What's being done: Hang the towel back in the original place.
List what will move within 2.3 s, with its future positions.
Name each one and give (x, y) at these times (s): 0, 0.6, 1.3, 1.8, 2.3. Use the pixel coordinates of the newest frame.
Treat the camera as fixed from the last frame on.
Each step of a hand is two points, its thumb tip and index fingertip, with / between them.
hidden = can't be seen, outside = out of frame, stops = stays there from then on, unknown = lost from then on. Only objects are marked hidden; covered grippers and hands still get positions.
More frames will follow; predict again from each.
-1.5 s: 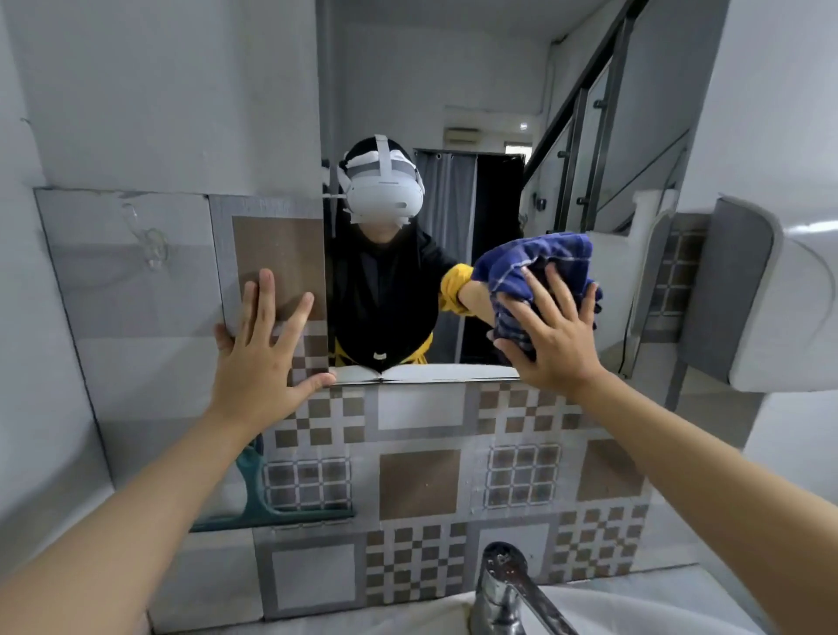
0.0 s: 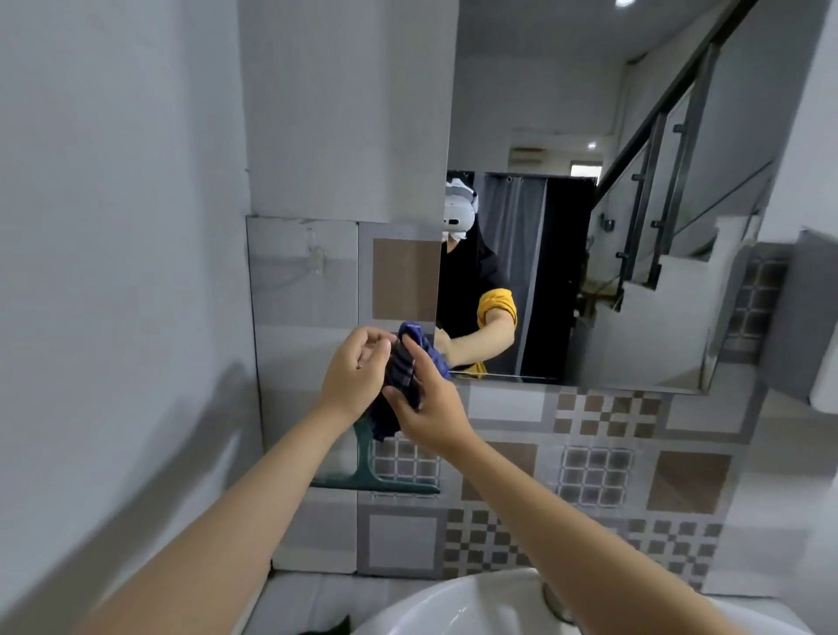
dark blue plaid towel: (406, 373) (356, 367) (327, 336) (308, 258) (314, 292)
left hand: (388, 340)/(397, 346) (350, 304)/(362, 312) (285, 294)/(296, 284) (266, 209)/(289, 197) (294, 243)/(308, 230)
right hand: (387, 388)/(403, 336) (376, 340)/(371, 328) (364, 295)/(340, 286) (307, 224)/(323, 195) (319, 253)/(327, 256)

